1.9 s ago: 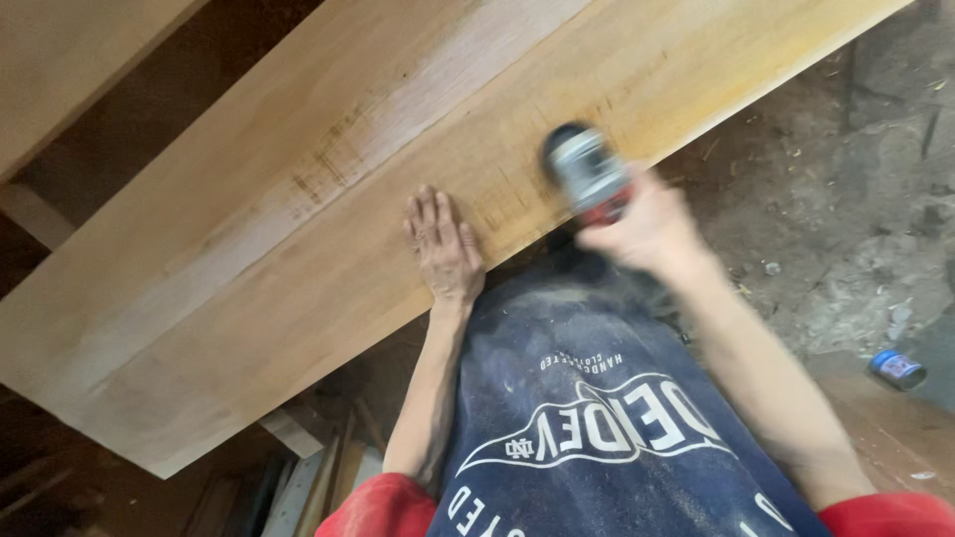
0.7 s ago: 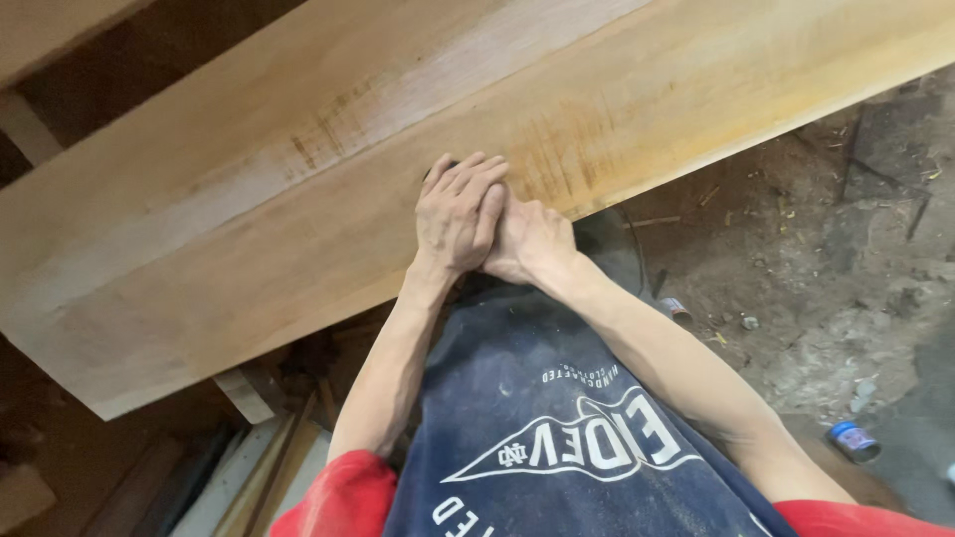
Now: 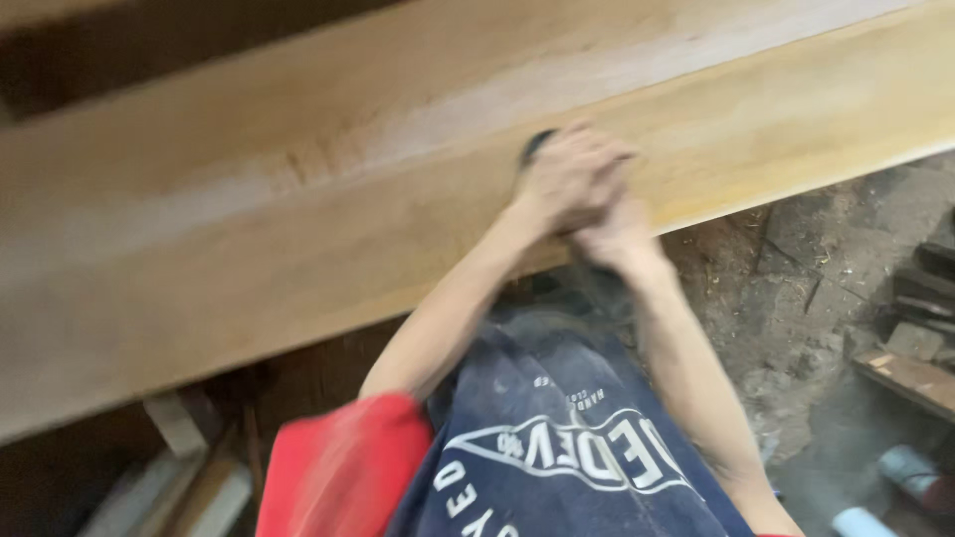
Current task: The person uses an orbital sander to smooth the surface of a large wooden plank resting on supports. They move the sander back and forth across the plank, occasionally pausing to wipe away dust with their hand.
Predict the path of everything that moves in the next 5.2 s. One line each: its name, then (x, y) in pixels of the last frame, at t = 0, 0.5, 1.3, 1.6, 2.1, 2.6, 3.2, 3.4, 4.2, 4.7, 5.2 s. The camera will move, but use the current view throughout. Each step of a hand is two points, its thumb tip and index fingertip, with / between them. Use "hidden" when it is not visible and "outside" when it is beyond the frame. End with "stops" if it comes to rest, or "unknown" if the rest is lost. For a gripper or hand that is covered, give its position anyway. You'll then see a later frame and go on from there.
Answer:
gray and red power sander: (582, 209) (594, 184) (616, 89) (479, 138) (743, 136) (953, 88) outside outside outside outside (917, 149)
left hand: (615, 174)/(629, 156) (545, 172)/(525, 139) (531, 176)/(480, 145) (515, 212)/(477, 173) (636, 205)/(613, 153) (800, 131)/(776, 69) (906, 75)/(878, 11) (904, 83)/(879, 17) (892, 96)/(875, 36) (844, 82)/(838, 37) (677, 279)/(631, 304)
right hand: (569, 230)/(586, 202) (582, 202)/(616, 163) (587, 108)/(611, 63) (452, 144)/(496, 104) (721, 161)/(745, 132) (935, 103)/(950, 78) outside outside outside outside outside/(899, 135)

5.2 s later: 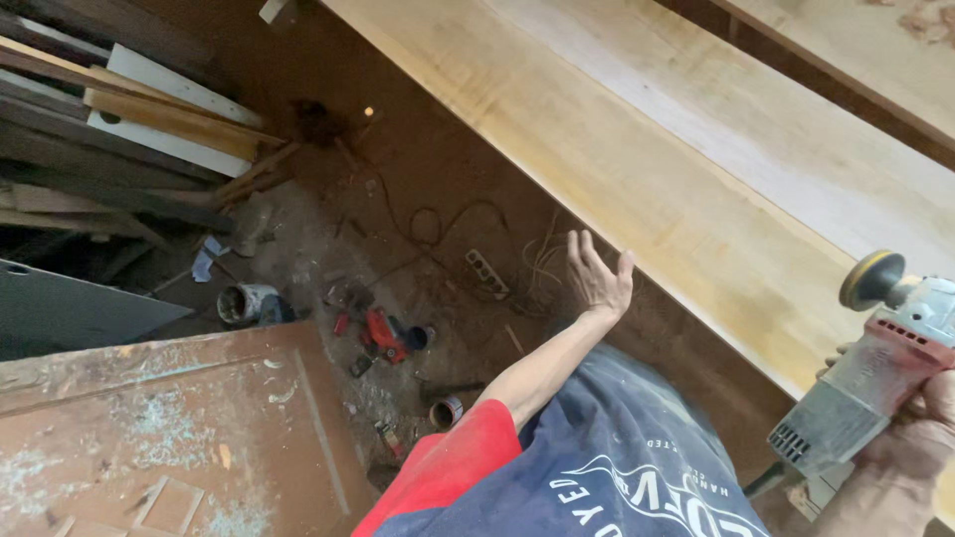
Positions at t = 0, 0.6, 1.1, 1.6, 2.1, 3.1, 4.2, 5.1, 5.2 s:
gray and red power sander: (880, 365) (845, 429) outside outside outside outside (876, 470) (895, 424) (891, 415)
wide wooden plank with pale stripe: (701, 157) (738, 173) (767, 232) (771, 180) (835, 123) (750, 196) (741, 295) (667, 197) (679, 203)
left hand: (633, 251)/(585, 228) (670, 235)/(657, 236) (674, 260)/(669, 257) (749, 193)/(719, 183) (954, 47)/(833, 68) outside (925, 170)/(870, 145) (915, 218)/(859, 187) (917, 212)/(864, 181)
right hand: (946, 385)/(884, 349) (889, 444)/(849, 398) outside outside outside outside (899, 479)/(872, 439) (928, 437)/(910, 395) (926, 431)/(900, 390)

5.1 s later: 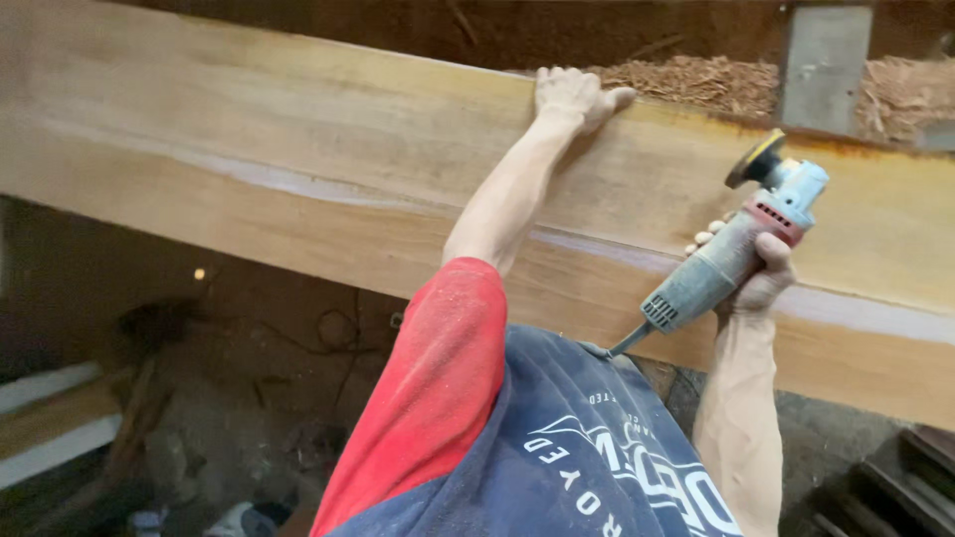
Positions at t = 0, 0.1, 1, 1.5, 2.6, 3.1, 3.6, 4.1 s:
gray and red power sander: (742, 246) (735, 240) (747, 234) (762, 274) (830, 304) (790, 264) outside (900, 284)
wide wooden plank with pale stripe: (477, 194) (487, 192) (606, 232) (668, 210) stops
left hand: (635, 92)/(590, 94) (633, 87)/(589, 88) (629, 96)/(591, 96) (624, 118)/(585, 113) (805, 377)/(782, 324) (784, 356)/(755, 309) (758, 262)/(740, 211) (755, 257)/(748, 219)
right hand: (764, 241)/(734, 216) (761, 236)/(727, 217) (760, 229)/(734, 216) (768, 269)/(769, 232) (864, 304)/(822, 294) (784, 269)/(809, 267) outside (879, 285)/(916, 269)

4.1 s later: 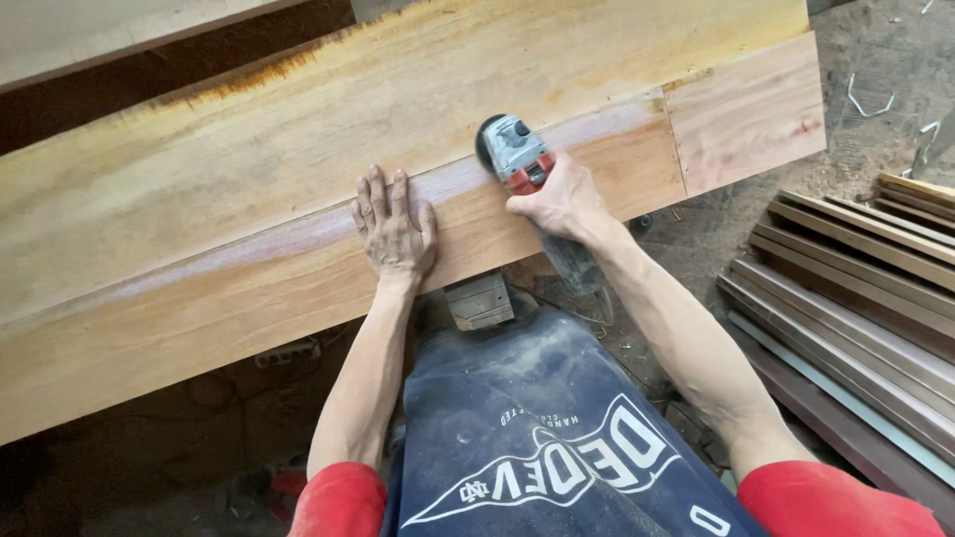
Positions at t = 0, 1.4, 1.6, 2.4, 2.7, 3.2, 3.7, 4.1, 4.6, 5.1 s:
gray and red power sander: (534, 186) (657, 162) (619, 178) (604, 250) (652, 272) (635, 255) (667, 236) (638, 224) (642, 264) (616, 289)
wide wooden plank with pale stripe: (358, 186) (358, 186) (358, 186) (342, 194) (372, 197) (323, 212) stops
left hand: (425, 206)/(398, 170) (418, 198)/(391, 164) (389, 206)/(362, 188) (252, 273)/(288, 246) (193, 323)/(213, 333) (467, 194)/(418, 155) (464, 177)/(420, 139) (465, 173)/(419, 133) (468, 171)/(420, 131) (487, 183)/(446, 130)
right hand: (514, 199)/(546, 163) (629, 156)/(638, 143) (609, 166)/(603, 154) (592, 247)/(590, 231) (629, 279)/(645, 255) (616, 262)/(641, 229) (635, 245)/(652, 214) (621, 228)/(637, 203) (626, 261)/(647, 230) (601, 286)/(625, 258)

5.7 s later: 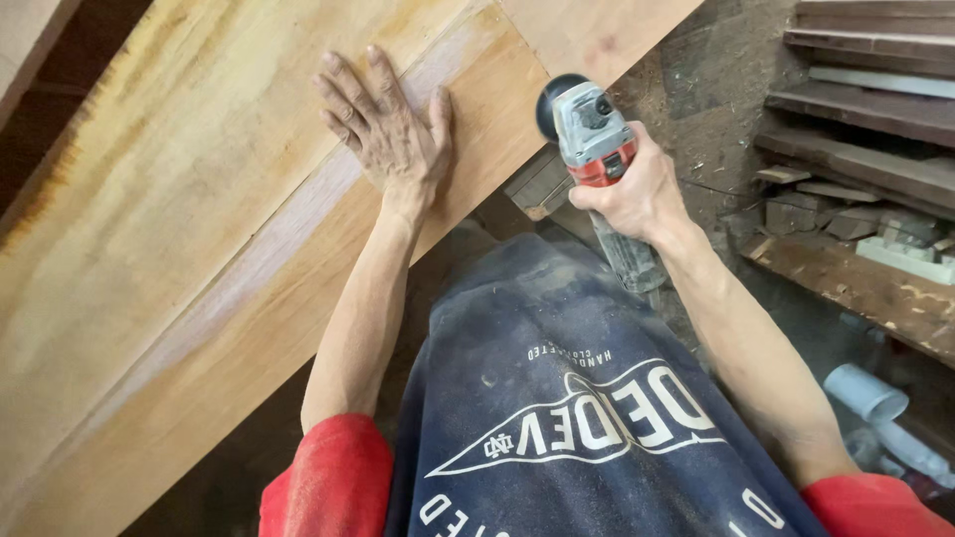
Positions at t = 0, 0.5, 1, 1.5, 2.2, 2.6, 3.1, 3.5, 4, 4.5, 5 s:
gray and red power sander: (604, 172) (576, 185) (588, 160) (597, 158) (403, 244) (584, 140) (641, 109) (512, 152) (547, 97) (530, 82) (507, 78)
left hand: (442, 91)/(364, 45) (532, 120)/(517, 79) (655, 163)/(649, 155) (674, 159)/(652, 157) (434, 234)/(428, 237) (664, 122)/(636, 128) (706, 93)/(686, 93) (446, 116)/(430, 91) (403, 107)/(355, 53) stops
right hand: (589, 186)/(624, 129) (574, 217)/(594, 151) (587, 224)/(612, 208) (602, 206)/(611, 151) (444, 277)/(454, 238) (597, 190)/(606, 136) (624, 164)/(647, 104) (495, 176)/(523, 114) (500, 118)/(525, 90) (491, 104)/(518, 70) (478, 97)/(513, 54)

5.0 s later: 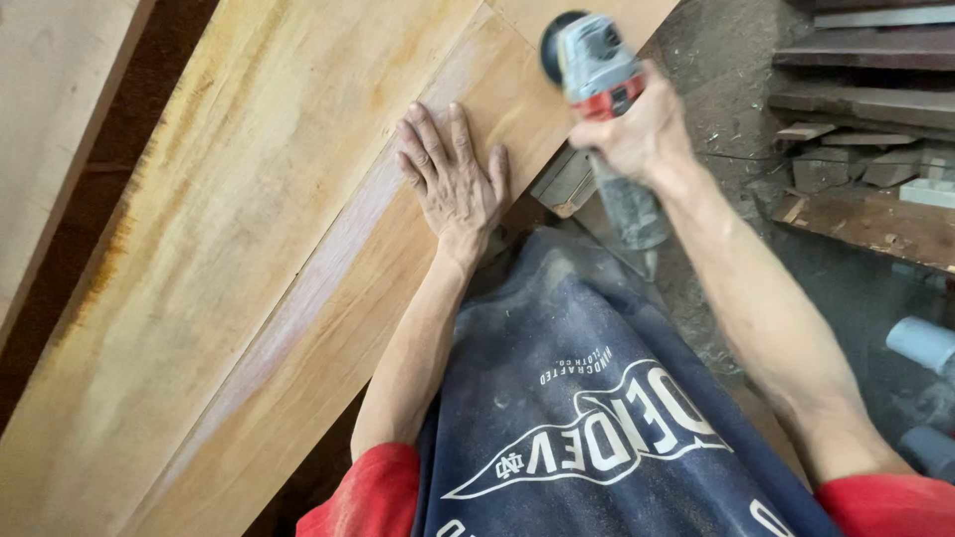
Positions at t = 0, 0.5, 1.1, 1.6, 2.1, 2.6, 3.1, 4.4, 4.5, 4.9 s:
gray and red power sander: (612, 116) (607, 106) (614, 22) (566, 26) outside outside outside (609, 120) (625, 105) (619, 76)
wide wooden plank with pale stripe: (298, 246) (298, 246) (298, 246) (298, 246) (298, 246) (298, 246) (298, 246) (298, 246) (298, 246) (440, 161)
left hand: (500, 150)/(451, 106) (502, 146)/(454, 101) (514, 135)/(468, 85) (522, 125)/(463, 78) (529, 124)/(469, 76) (534, 125)/(474, 78) (534, 115)/(482, 69) (683, 171)/(616, 127) (691, 162)/(638, 121) (675, 145)/(611, 110)
right hand: (585, 142)/(614, 88) (589, 109)/(615, 53) (579, 55)/(589, 16) (546, 45)/(558, 3) outside outside outside (634, 105)/(590, 106) (679, 63)/(638, 65) outside

